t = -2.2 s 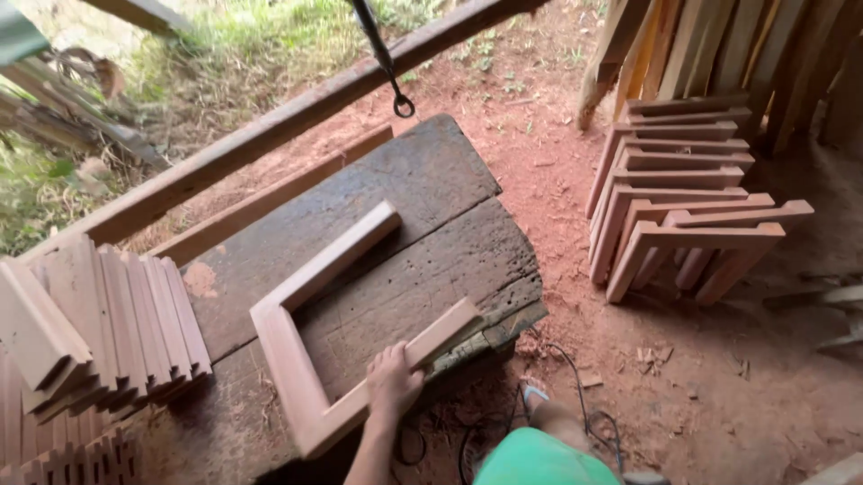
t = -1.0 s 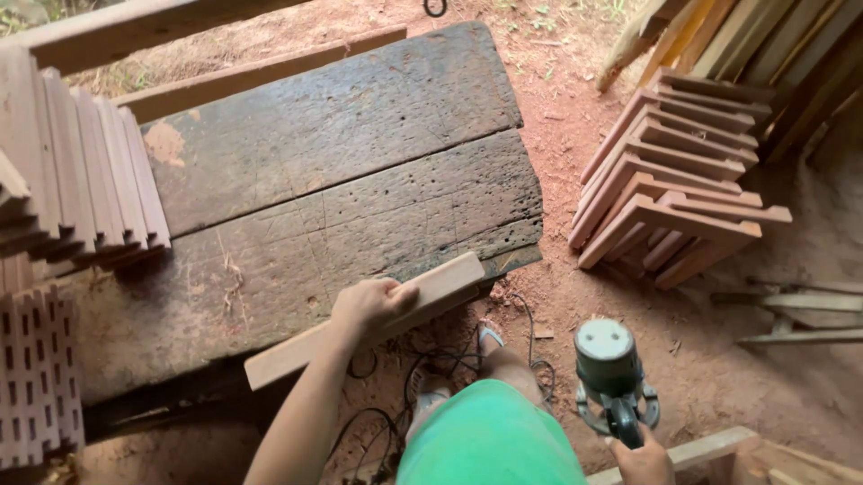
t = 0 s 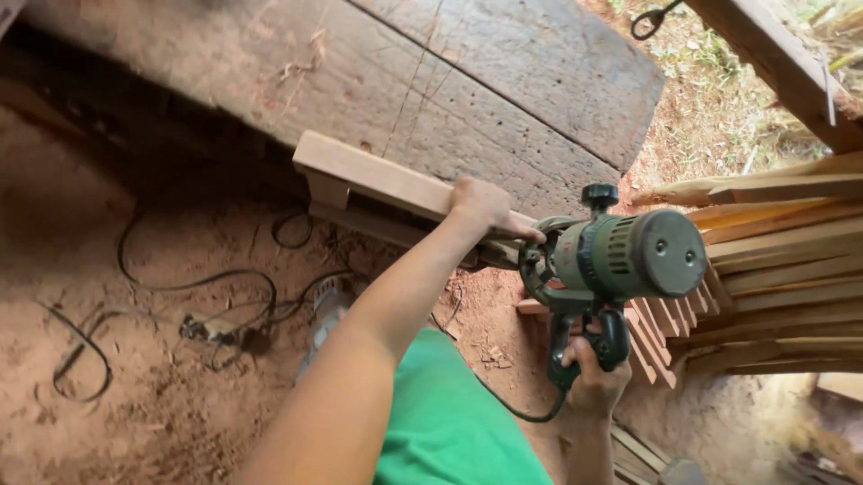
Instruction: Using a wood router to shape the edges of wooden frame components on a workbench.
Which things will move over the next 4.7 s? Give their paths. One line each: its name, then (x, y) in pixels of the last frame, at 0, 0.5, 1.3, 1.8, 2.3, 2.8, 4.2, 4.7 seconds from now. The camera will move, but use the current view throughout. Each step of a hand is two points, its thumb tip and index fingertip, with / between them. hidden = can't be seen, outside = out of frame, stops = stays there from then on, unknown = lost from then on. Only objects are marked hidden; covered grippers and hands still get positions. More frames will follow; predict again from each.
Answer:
U-shaped wooden frame: (378, 182) (378, 176) (376, 177) (372, 177) (369, 176) (369, 175) (423, 214) (440, 187)
green electric wood router: (610, 263) (603, 243) (616, 233) (615, 224) (606, 227) (602, 243) hidden hidden
left hand: (540, 243)/(497, 216) (545, 228)/(492, 215) (532, 214)/(498, 208) (531, 213)/(498, 207) (531, 208)/(495, 203) (538, 206)/(495, 197) (425, 142)/(415, 74) (405, 101)/(388, 78)
right hand: (581, 343)/(592, 327) (582, 321)/(589, 314) (589, 303)/(598, 299) (599, 301)/(607, 294) (584, 303)/(594, 297) (560, 313)/(572, 308) unknown

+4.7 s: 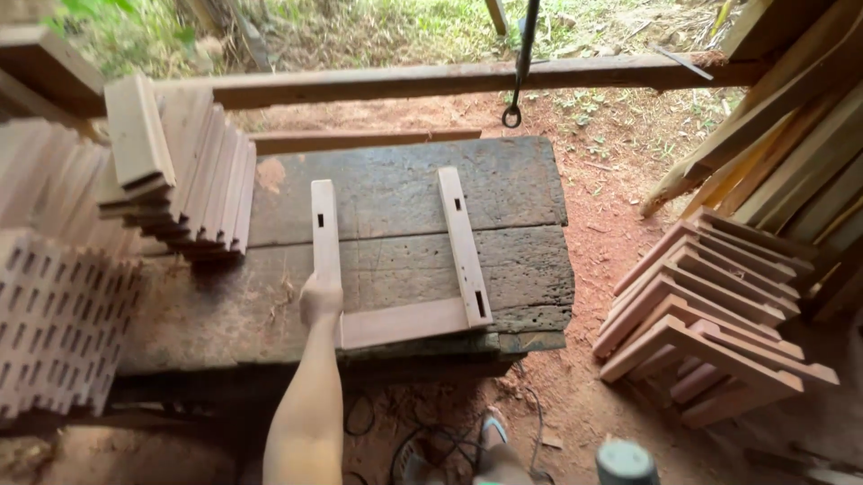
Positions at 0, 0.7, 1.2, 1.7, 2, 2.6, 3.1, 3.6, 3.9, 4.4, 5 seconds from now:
U-shaped wooden frame: (405, 322) (363, 331) (344, 348) (358, 345) (364, 343) (368, 341) (368, 344) (379, 351) (377, 348) (374, 347) (366, 350)
green electric wood router: hidden (481, 276) (454, 273) (449, 270) (453, 268) (446, 269) (453, 255) (450, 240) (443, 230) (434, 210) (431, 189)
left hand: (340, 282)/(325, 275) (395, 329)/(378, 311) (419, 300)/(404, 296) (430, 297)/(411, 279) (431, 296)/(414, 278) (433, 294)/(416, 276) (425, 299)/(411, 277) (434, 309)/(431, 307) (444, 312)/(426, 289) (440, 313)/(423, 289) (433, 314)/(417, 291)

